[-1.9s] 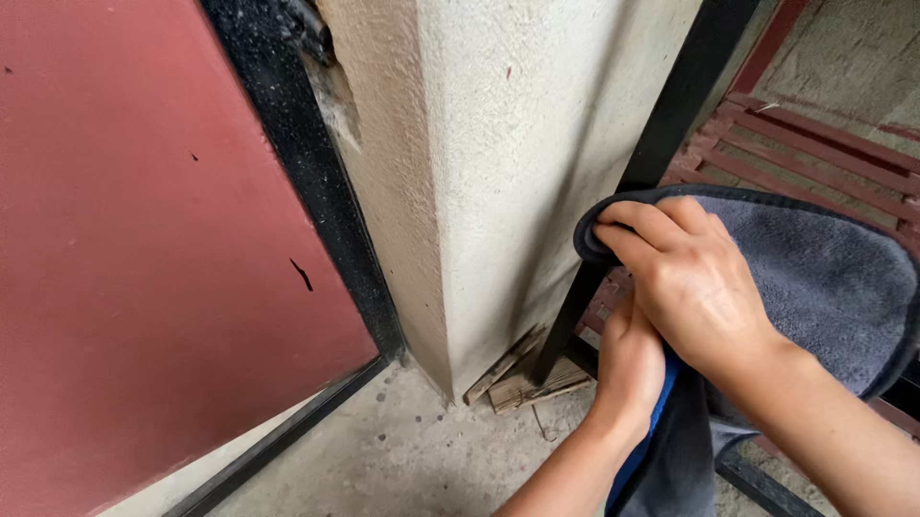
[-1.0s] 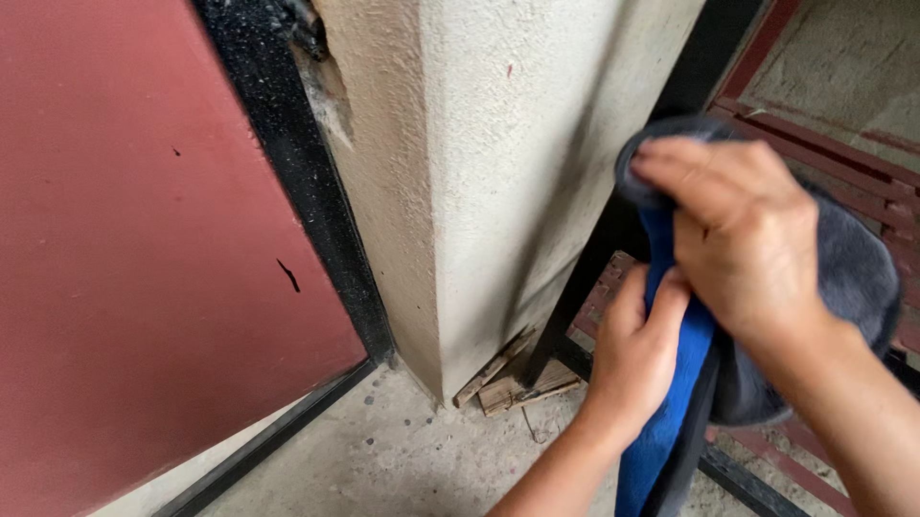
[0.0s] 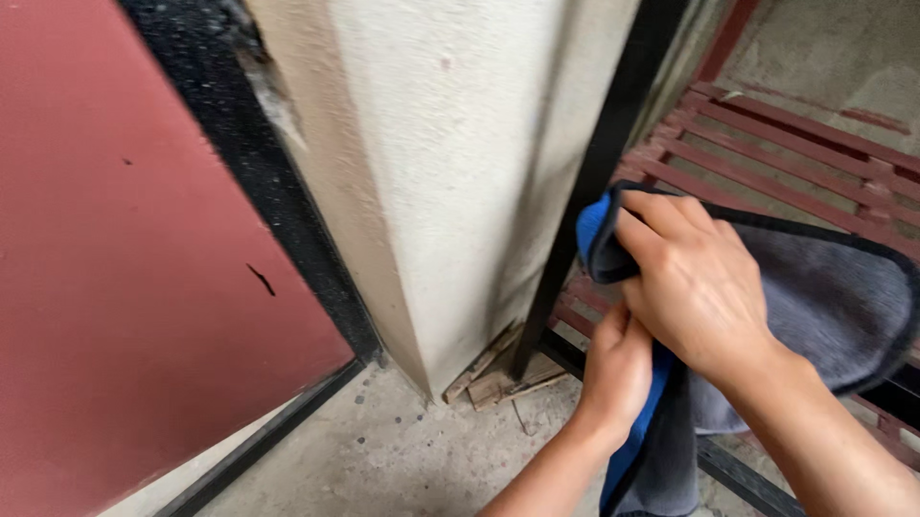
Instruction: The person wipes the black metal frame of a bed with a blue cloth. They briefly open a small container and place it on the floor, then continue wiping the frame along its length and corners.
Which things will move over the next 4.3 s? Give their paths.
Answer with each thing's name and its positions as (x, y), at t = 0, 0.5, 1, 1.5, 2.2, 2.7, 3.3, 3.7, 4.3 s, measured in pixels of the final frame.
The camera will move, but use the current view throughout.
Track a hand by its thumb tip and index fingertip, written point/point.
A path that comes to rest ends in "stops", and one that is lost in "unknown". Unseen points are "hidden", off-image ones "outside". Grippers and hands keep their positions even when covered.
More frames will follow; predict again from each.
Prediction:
blue and grey cloth: (769, 309) (811, 332) (814, 338) (805, 347) (808, 347) (799, 349) outside (897, 393) (818, 356)
left hand: (646, 298)/(669, 292) (685, 330)/(701, 332) (679, 328)/(684, 330) (678, 334)/(686, 333) (681, 331)/(688, 333) (691, 326)/(690, 306) (763, 389)/(774, 402) (740, 372)/(748, 366) (681, 343)/(694, 334)
right hand: (644, 276)/(622, 227) (695, 317)/(657, 247) (679, 301)/(661, 227) (661, 285)/(659, 239) (658, 279)/(657, 234) (637, 278)/(640, 242) (758, 355)/(772, 318) (711, 331)/(707, 271) (665, 285)/(646, 232)

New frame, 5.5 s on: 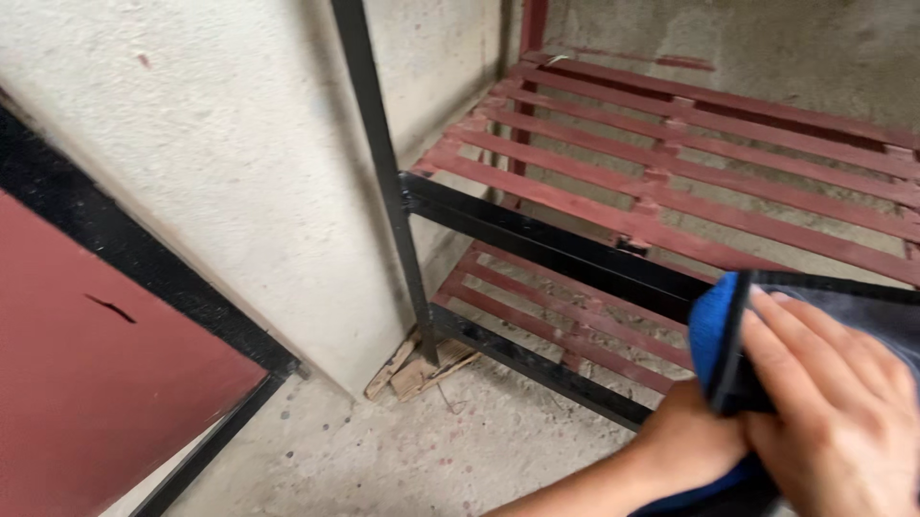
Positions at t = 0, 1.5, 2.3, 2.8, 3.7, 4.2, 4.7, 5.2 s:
blue and grey cloth: (740, 345) outside outside outside outside outside outside outside
left hand: (761, 416)/(765, 401) outside outside outside outside outside outside outside
right hand: (769, 383)/(743, 300) outside outside outside outside outside outside outside

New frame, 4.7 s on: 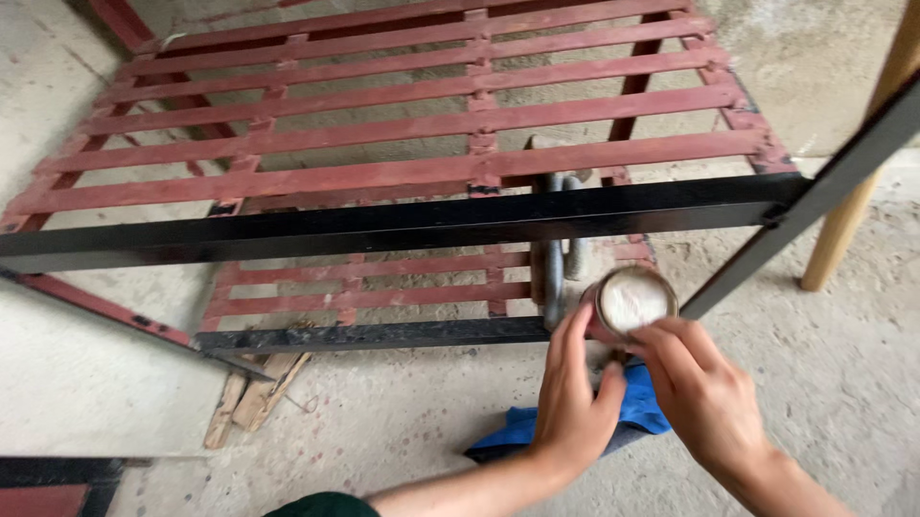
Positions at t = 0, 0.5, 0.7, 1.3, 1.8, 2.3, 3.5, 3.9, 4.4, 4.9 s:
small round red tin can: (630, 304) (710, 372) (708, 352) stops
hammer and metal tools bunch: (555, 247) (555, 247) (555, 247) (555, 247) (554, 188) (562, 247) (832, 493) (824, 392) (823, 374) (832, 409)
left hand: (613, 368)/(584, 306) (691, 437)/(687, 379) (707, 429)/(705, 383) (597, 314)/(602, 299) (536, 225)/(539, 232) (555, 237)/(542, 237) outside/(731, 506) (787, 449)/(775, 427) (768, 444)/(769, 419) (601, 453)/(609, 394)
right hand: (644, 357)/(641, 338) (722, 402)/(721, 390) (710, 379)/(713, 372) (632, 390)/(632, 379) (548, 231)/(563, 235) (553, 243)/(586, 222) outside/(870, 501) (776, 411)/(821, 407) (778, 411)/(831, 398) (647, 460)/(630, 413)

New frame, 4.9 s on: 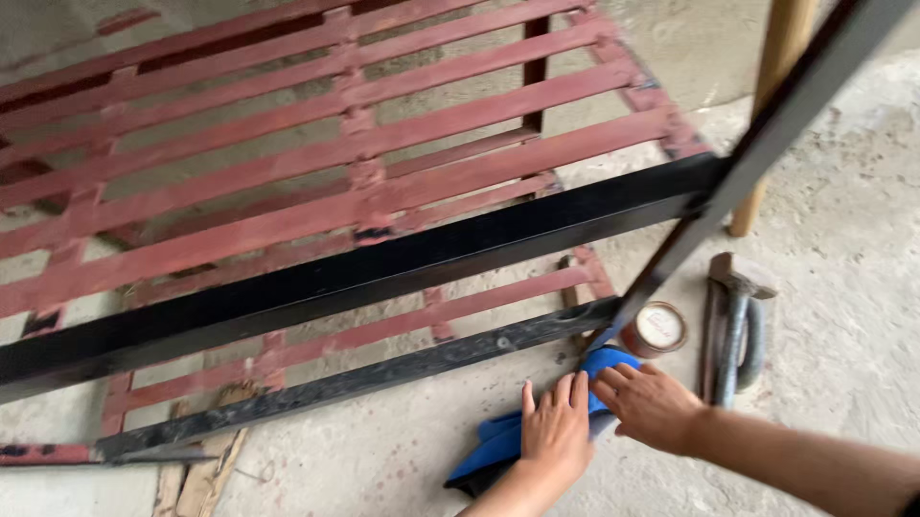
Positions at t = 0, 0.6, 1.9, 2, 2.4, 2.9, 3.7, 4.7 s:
blue and grey cloth: (582, 409) (688, 375) (697, 264) (719, 248) (735, 246) (737, 240) (750, 234) (715, 249)
left hand: (583, 437)/(579, 376) (663, 369)/(642, 331) (644, 265)/(625, 272) (661, 258)/(646, 243) (690, 255)/(672, 221) (702, 238)/(674, 216) (692, 239)/(676, 217) (657, 252)/(652, 241)
right hand: (628, 431)/(603, 389) (703, 270)/(689, 296) (667, 258)/(691, 241) (673, 248)/(690, 235) (683, 233)/(690, 234) (692, 224)/(700, 230) (705, 226)/(707, 226) (675, 245)/(683, 235)

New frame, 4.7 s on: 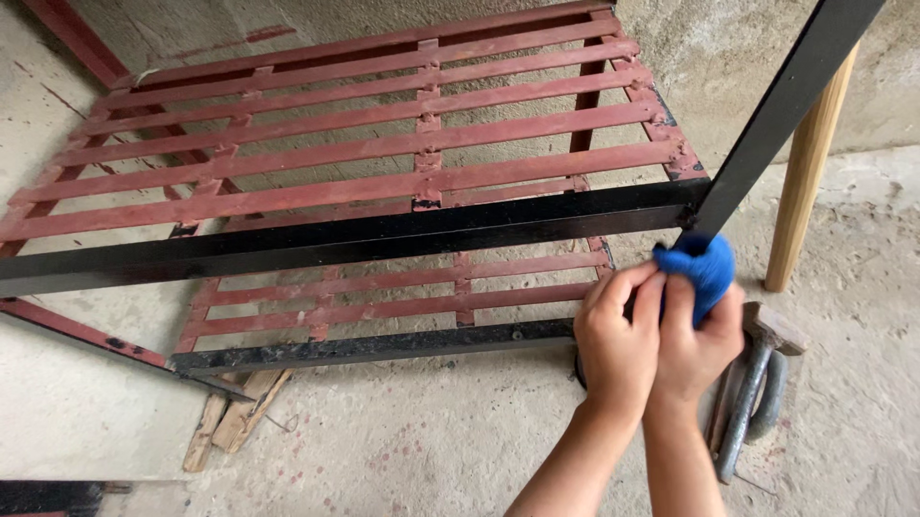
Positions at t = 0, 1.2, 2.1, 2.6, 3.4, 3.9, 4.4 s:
blue and grey cloth: (697, 273) (680, 299) (646, 327) (611, 357) (585, 369) (655, 325) (630, 353)
left hand: (657, 276)/(655, 267) (648, 298)/(644, 290) (626, 330)/(615, 327) (562, 353)/(570, 342) (576, 347)/(594, 359) (640, 325)/(637, 343) (622, 350)/(621, 373)
right hand: (680, 278)/(689, 271) (665, 299)/(675, 289) (646, 326)/(654, 323) (595, 360)/(588, 360) (579, 375)/(615, 359) (653, 333)/(673, 329) (634, 345)/(645, 343)

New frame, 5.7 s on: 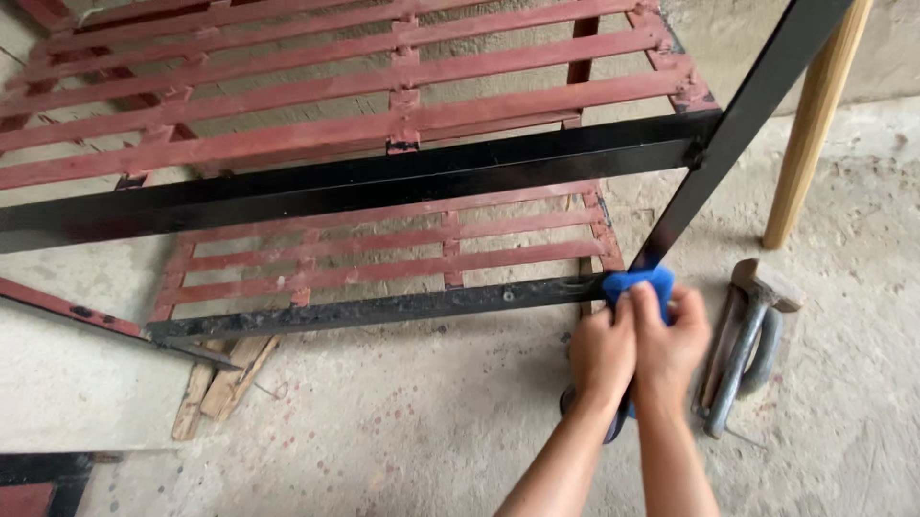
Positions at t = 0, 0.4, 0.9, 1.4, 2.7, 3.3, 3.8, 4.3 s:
blue and grey cloth: (638, 294) (672, 256) (660, 250) (615, 317) (678, 243) (684, 240) (725, 188) (672, 260)
left hand: (628, 291)/(626, 325) (657, 263)/(654, 302) (648, 255)/(644, 294) (610, 315)/(608, 349) (658, 256)/(676, 293) (663, 250)/(661, 286) (698, 206)/(694, 251) (656, 262)/(654, 293)
right hand: (641, 284)/(652, 289) (676, 252)/(687, 265) (664, 251)/(680, 257) (617, 309)/(624, 310) (668, 238)/(679, 224) (673, 236)/(686, 224) (719, 193)/(730, 182) (670, 254)/(677, 247)

